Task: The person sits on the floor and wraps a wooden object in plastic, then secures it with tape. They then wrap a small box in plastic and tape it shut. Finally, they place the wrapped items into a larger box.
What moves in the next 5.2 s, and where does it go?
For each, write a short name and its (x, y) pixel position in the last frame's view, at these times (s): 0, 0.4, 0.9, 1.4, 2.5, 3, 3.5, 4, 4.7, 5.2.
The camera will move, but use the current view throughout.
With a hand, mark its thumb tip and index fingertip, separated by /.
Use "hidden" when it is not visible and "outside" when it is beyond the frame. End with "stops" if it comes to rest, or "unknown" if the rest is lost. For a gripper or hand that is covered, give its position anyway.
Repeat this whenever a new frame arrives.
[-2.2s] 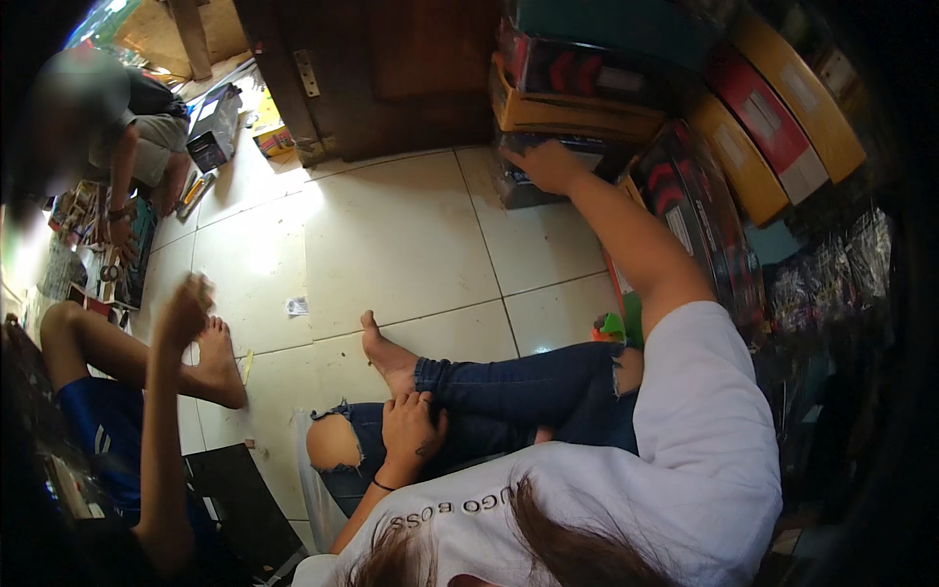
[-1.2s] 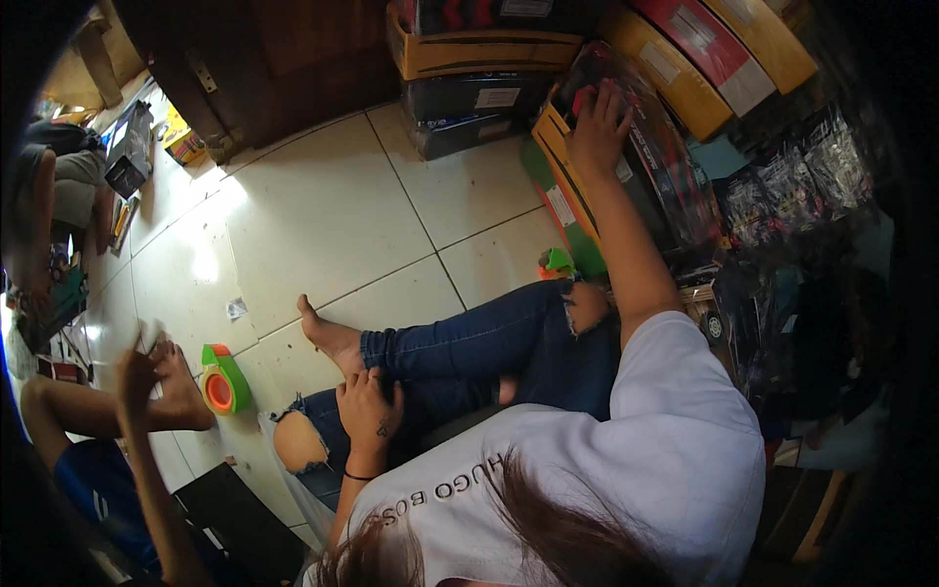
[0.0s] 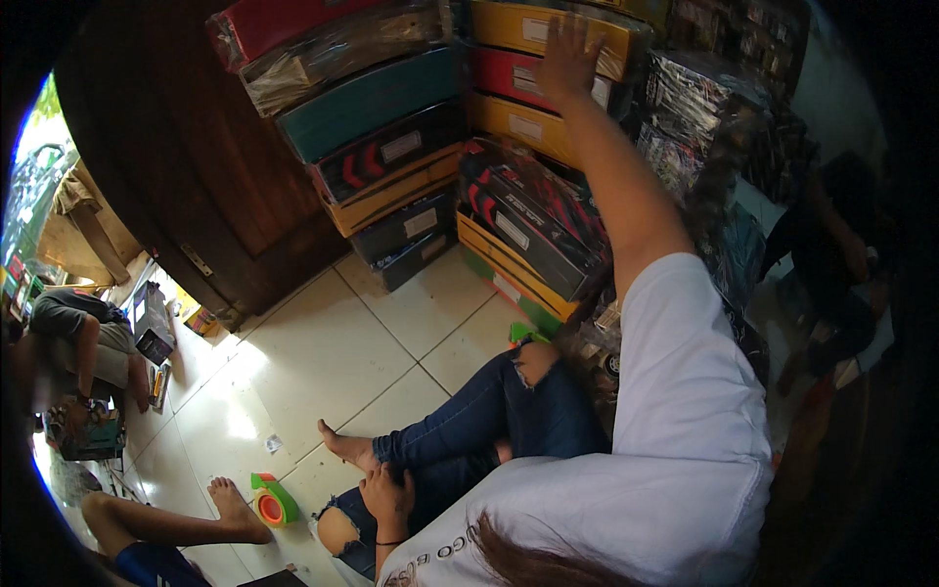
plastic-wrapped navy and purple wooden toy truck: (609, 313) (609, 313) (609, 313) (609, 313) (609, 313) (609, 313) (609, 313) (609, 313) (678, 277) (654, 321)
plastic-wrapped red and black wooden toy truck: (533, 213) (533, 213) (533, 213) (533, 213) (545, 225) stops
left hand: (407, 473)/(393, 469) (404, 474)/(391, 471) (401, 474)/(388, 472) (398, 452)/(373, 436) (513, 247)/(520, 247) (491, 266)/(486, 273) (362, 441)/(342, 424) (381, 450)/(357, 425) (641, 368)/(663, 337) (624, 402)/(648, 380)
right hand: (538, 63)/(552, 21) (565, 119)/(554, 86) (560, 161)/(553, 148) (540, 185)/(562, 175) (648, 281)/(629, 261) (762, 141)/(762, 112) (730, 127)/(730, 93) (685, 251)/(664, 218) (696, 266)/(678, 243) (668, 280)/(637, 256)

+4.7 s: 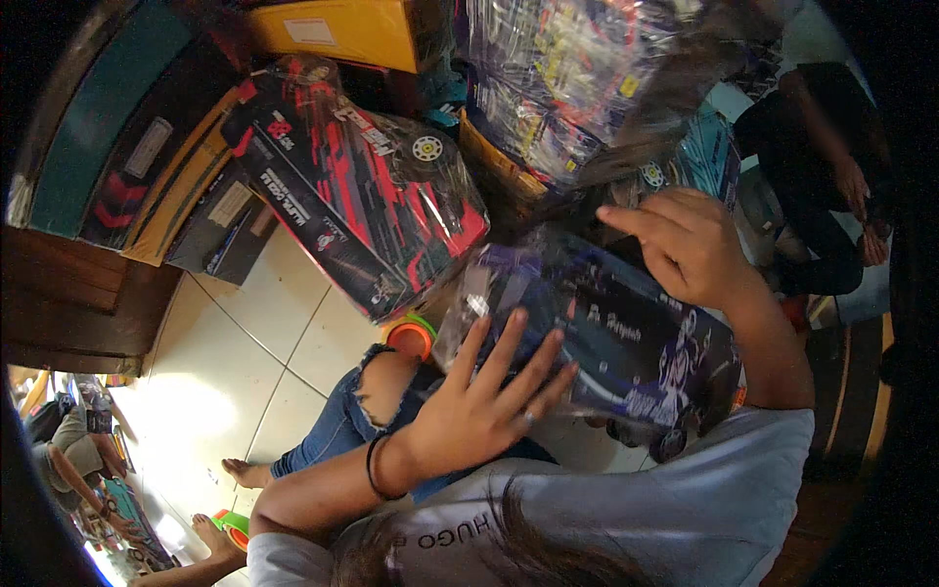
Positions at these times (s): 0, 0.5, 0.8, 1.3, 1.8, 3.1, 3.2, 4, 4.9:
plastic-wrapped navy and purple wooden toy truck: (587, 330) (554, 375) (550, 381) (601, 339) (609, 310) (627, 319) stops
left hand: (532, 412)/(570, 367) (506, 461)/(542, 436) (504, 459)/(538, 436) (529, 393)/(570, 359) (437, 397)/(401, 338) (288, 436)/(275, 422) (284, 437)/(274, 423) (241, 440)/(220, 436) (248, 469)/(216, 473)
right hand: (639, 245)/(601, 207) (589, 234)/(529, 201) (567, 265)/(516, 253) (661, 260)/(629, 217) (615, 373)/(635, 305) (762, 239)/(752, 205) (760, 228)/(746, 196) (664, 221)/(671, 204) (518, 340)/(505, 318)

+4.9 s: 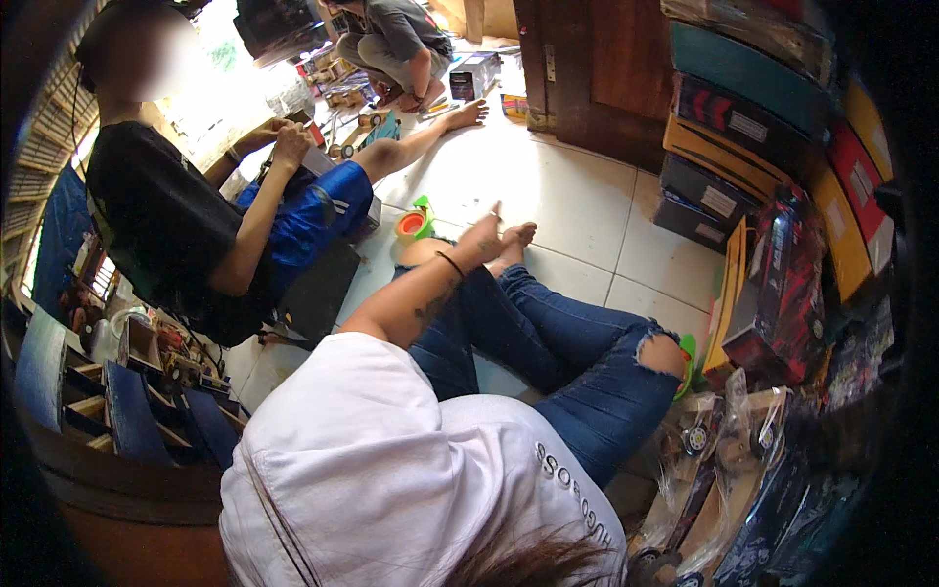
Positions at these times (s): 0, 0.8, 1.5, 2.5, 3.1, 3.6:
left hand: (510, 239)/(492, 206) (335, 174)/(335, 188) (478, 255)/(473, 229) (379, 133)/(377, 133) stops
right hand: (702, 453)/(710, 440) (657, 397)/(661, 392) (587, 309)/(599, 288) (576, 330)/(586, 316) stops

